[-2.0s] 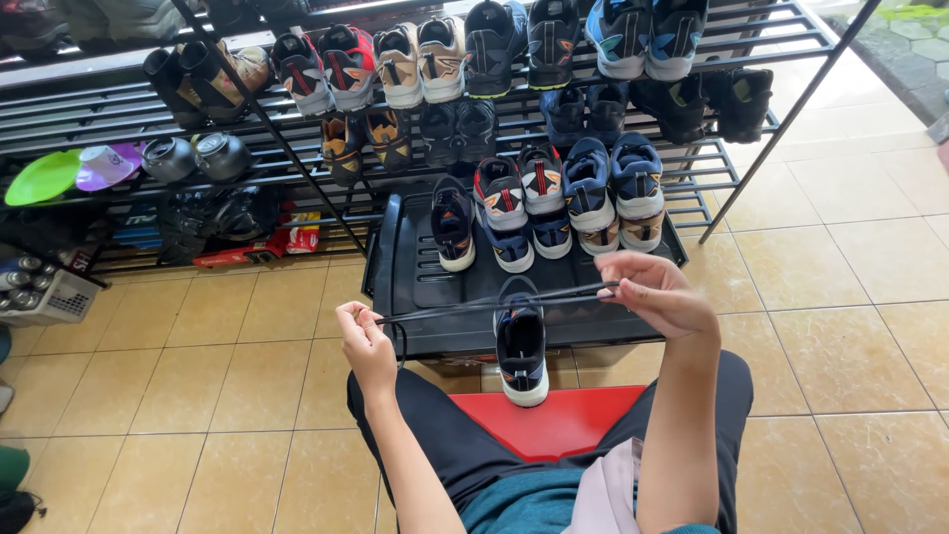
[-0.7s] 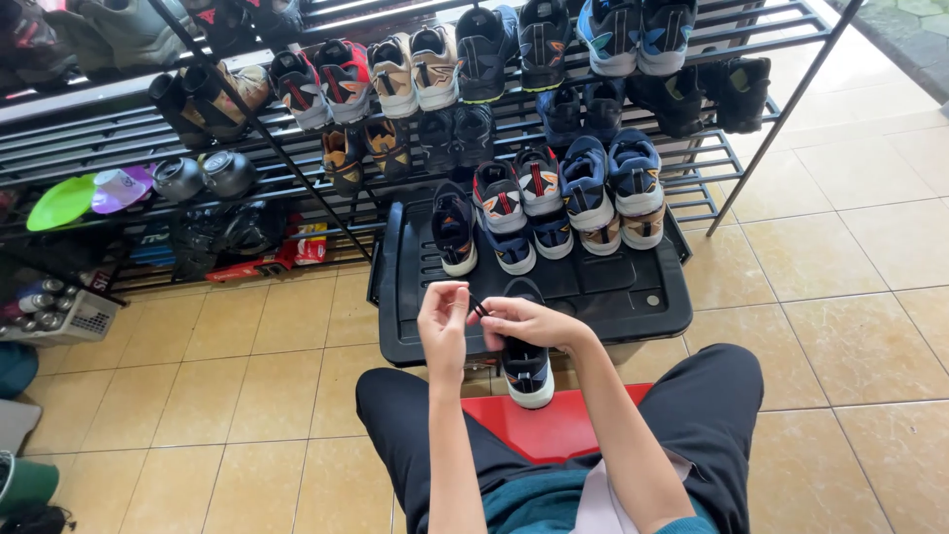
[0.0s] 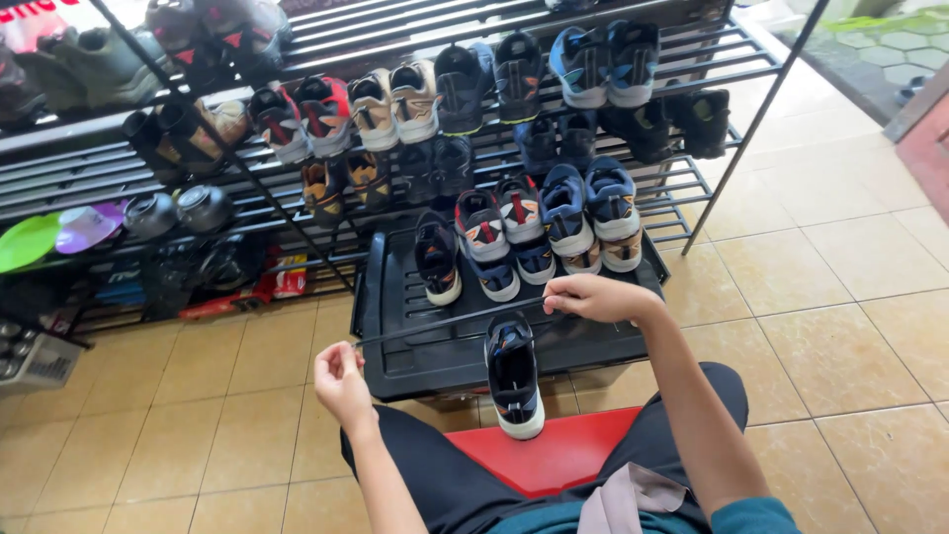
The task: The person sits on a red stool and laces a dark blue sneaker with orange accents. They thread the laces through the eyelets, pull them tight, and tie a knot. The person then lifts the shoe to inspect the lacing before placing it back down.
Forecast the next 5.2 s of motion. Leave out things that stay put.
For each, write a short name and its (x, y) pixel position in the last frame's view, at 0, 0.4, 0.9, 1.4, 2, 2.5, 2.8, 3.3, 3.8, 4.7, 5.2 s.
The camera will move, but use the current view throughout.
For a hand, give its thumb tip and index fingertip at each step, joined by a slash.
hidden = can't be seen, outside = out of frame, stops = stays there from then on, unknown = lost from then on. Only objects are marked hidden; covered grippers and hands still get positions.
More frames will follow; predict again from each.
black shoelace: (452, 319) (475, 287) (467, 229) (516, 283) (507, 309) (512, 309) (506, 305) stops
left hand: (345, 345)/(344, 345) (379, 342)/(383, 343) (406, 315)/(406, 321) (476, 366)/(475, 364) (505, 307)/(502, 308) (510, 314)/(506, 310) (495, 318)/(493, 314) (497, 325)/(494, 324) (495, 324)/(494, 322) stops
right hand: (547, 300)/(552, 315) (556, 243)/(566, 255) (510, 139)/(513, 139) (533, 228)/(536, 229) (510, 291)/(508, 298) (515, 305)/(515, 302) (529, 307)/(528, 298) (526, 315)/(527, 308) (530, 314)/(533, 308) (524, 309)/(526, 301) (523, 314)/(518, 306)

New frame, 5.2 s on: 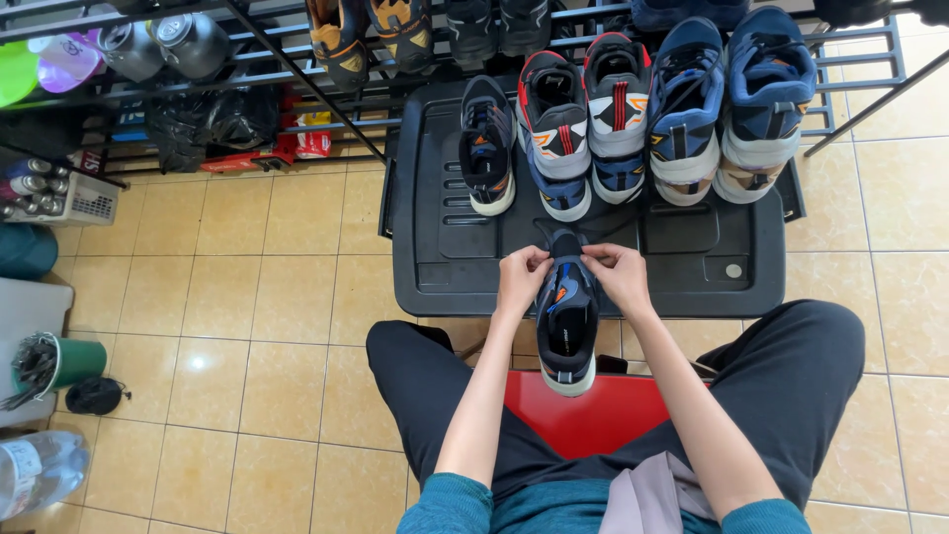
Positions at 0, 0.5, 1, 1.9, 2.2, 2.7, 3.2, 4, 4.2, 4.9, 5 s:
dark blue sneaker with orange accents: (566, 311) (566, 311) (562, 308) (558, 307) (560, 307) (558, 305) (562, 308) (542, 293) (559, 321) (551, 307) (550, 310)
black shoelace: (566, 233) (567, 227) (562, 257) (556, 259) (562, 258) (560, 258) (567, 257) (546, 227) (551, 268) stops
left hand: (552, 260)/(552, 254) (549, 258)/(552, 255) (543, 281)/(538, 237) (536, 276)/(539, 255) (540, 276)/(537, 258) (539, 276)/(535, 262) (543, 268)/(532, 263) (498, 266)/(557, 255) (514, 295)/(562, 274) (523, 298)/(548, 285) (525, 303)/(550, 287)
right hand: (583, 259)/(579, 247) (581, 262)/(579, 251) (575, 281)/(578, 247) (580, 277)/(572, 256) (580, 280)/(573, 252) (576, 274)/(574, 267) (580, 279)/(574, 261) (589, 281)/(584, 259) (565, 306)/(572, 267) (557, 307)/(557, 291) (554, 310)/(557, 294)

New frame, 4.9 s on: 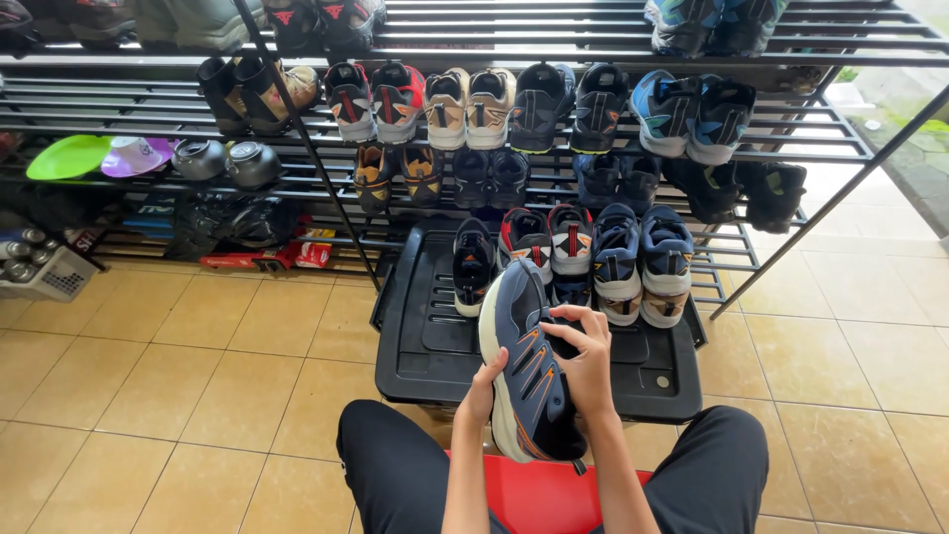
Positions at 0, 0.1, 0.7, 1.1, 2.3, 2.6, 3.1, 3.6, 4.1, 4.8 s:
dark blue sneaker with orange accents: (526, 363) (526, 365) (516, 364) (492, 361) (540, 351) (534, 355) (517, 352) (521, 350) (519, 351) (543, 360)
black shoelace: (534, 319) (531, 320) (519, 325) (487, 309) (544, 302) (538, 306) (518, 309) (523, 321) (529, 318) (552, 321)
left hand: (510, 341)/(526, 342) (512, 343)/(528, 342) (488, 343)/(516, 335) (449, 350)/(482, 330) (523, 336)/(532, 330) (528, 344)/(522, 334) (503, 338)/(501, 330) (504, 337)/(505, 326) (500, 335)/(504, 325) (538, 345)/(533, 348)
right hand: (536, 342)/(538, 326) (535, 344)/(538, 328) (526, 344)/(531, 353) (510, 379)/(520, 380) (565, 326)/(547, 321) (553, 325)/(550, 316) (524, 333)/(531, 310) (530, 333)/(538, 311) (527, 334)/(537, 313) (572, 325)/(520, 337)

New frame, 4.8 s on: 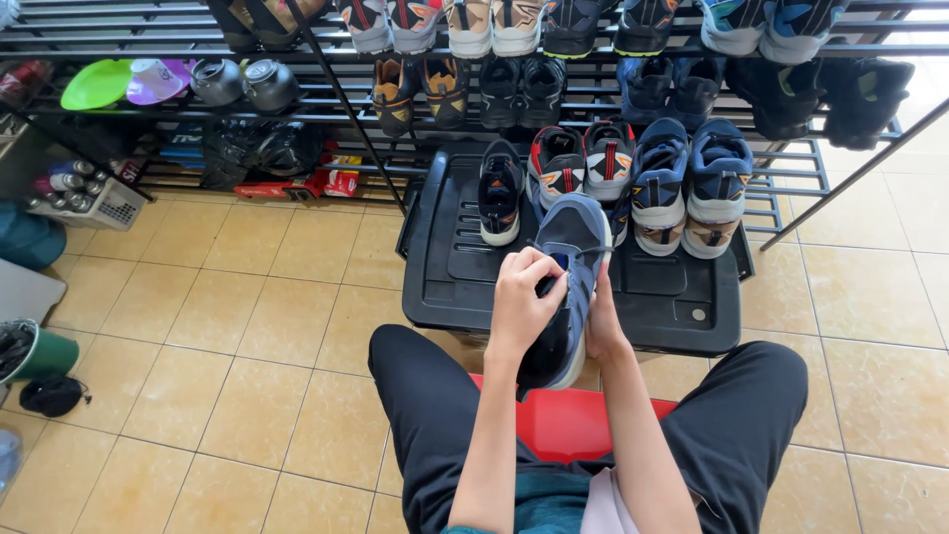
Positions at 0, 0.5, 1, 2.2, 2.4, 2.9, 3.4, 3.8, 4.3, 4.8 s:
dark blue sneaker with orange accents: (569, 292) (587, 282) (593, 282) (564, 301) (548, 302) (502, 290) (498, 290) (472, 294) (417, 304) (440, 292)
black shoelace: (581, 251) (593, 236) (601, 239) (550, 249) (543, 253) (498, 253) (498, 259) (498, 295) (520, 293) (524, 320)
left hand: (564, 276)/(559, 280) (576, 312)/(564, 311) (578, 311)/(573, 299) (511, 250)/(552, 253) (487, 273)/(537, 259) (447, 281)/(486, 261) (437, 284)/(475, 263) (407, 300)/(436, 269) (377, 311)/(402, 279) (389, 305)/(415, 280)
right hand: (604, 255)/(547, 268) (638, 254)/(568, 249) (643, 255)/(581, 253) (584, 248)/(581, 275) (574, 262)/(587, 274) (538, 302)/(536, 277) (528, 300)/(534, 302) (556, 322)/(560, 324) (637, 310)/(635, 314) (628, 328)/(625, 321)

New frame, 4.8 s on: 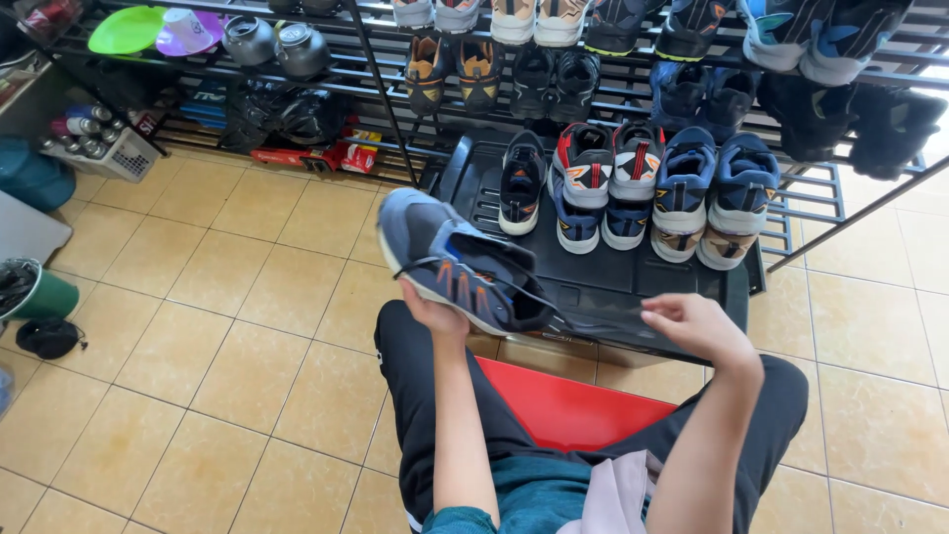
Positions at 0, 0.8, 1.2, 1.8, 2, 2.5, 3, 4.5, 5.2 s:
dark blue sneaker with orange accents: (463, 266) (544, 264) (538, 264) (550, 261) (585, 280) (631, 320) (639, 303) (631, 294) (622, 289)
black shoelace: (541, 303) (542, 262) (538, 266) (539, 262) (597, 266) (641, 294) (556, 254) (521, 261) (581, 289)
left hand: (412, 272)/(440, 251) (495, 267)/(519, 246) (485, 269)/(505, 242) (490, 271)/(512, 245) (471, 266)/(519, 234) (524, 274)/(526, 252) (511, 269)/(517, 273) (451, 249)/(466, 245) (458, 252)/(470, 243)
right hand: (645, 319)/(641, 313) (582, 266)/(585, 268) (581, 270)/(576, 273) (604, 262)/(604, 253) (639, 264)/(636, 253) (672, 291)/(665, 282) (690, 278)/(687, 272) (691, 280)/(684, 271) (680, 268)/(681, 267)

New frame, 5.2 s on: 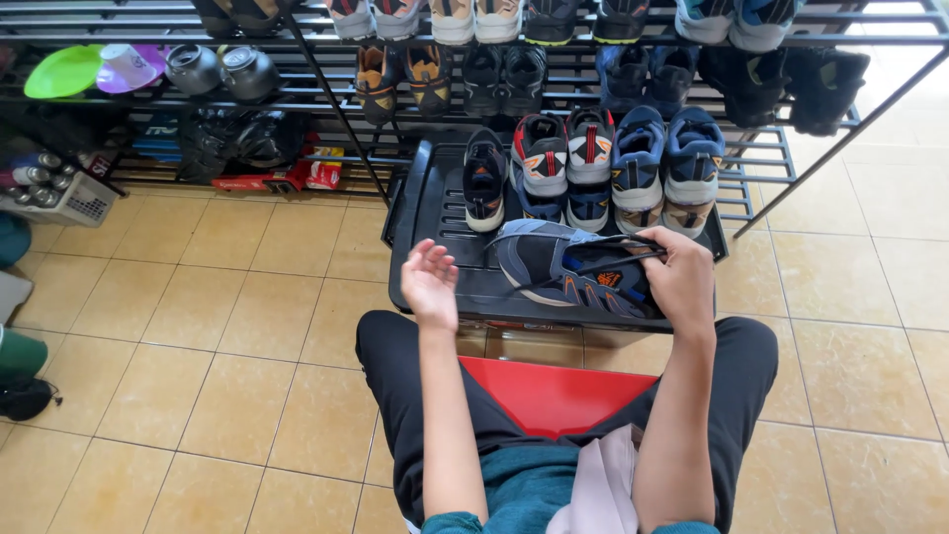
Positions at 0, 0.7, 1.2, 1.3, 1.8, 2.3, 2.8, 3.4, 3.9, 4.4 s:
dark blue sneaker with orange accents: (580, 270) (481, 257) (484, 256) (480, 258) (515, 259) (492, 258) (509, 261) (472, 257) (489, 265) (490, 255)
black shoelace: (541, 274) (396, 279) (404, 271) (396, 269) (516, 225) (611, 252) (641, 295) (574, 311) (547, 295) (527, 247)
left hand: (419, 255)/(430, 244) (422, 279)/(445, 241) (441, 271)/(458, 237) (436, 274)/(448, 242) (459, 264)/(482, 233) (444, 259)/(457, 231) (451, 282)/(471, 236) (412, 285)/(427, 235) (446, 292)/(464, 253) (438, 272)/(463, 230)
right hand: (631, 242)/(632, 241) (538, 245)/(537, 238) (534, 256)/(546, 233) (540, 238)/(544, 248) (633, 221)/(641, 268) (771, 248)/(766, 289) (675, 270)/(660, 320) (598, 287)/(580, 313) (540, 263)/(548, 317) (530, 262)/(550, 304)

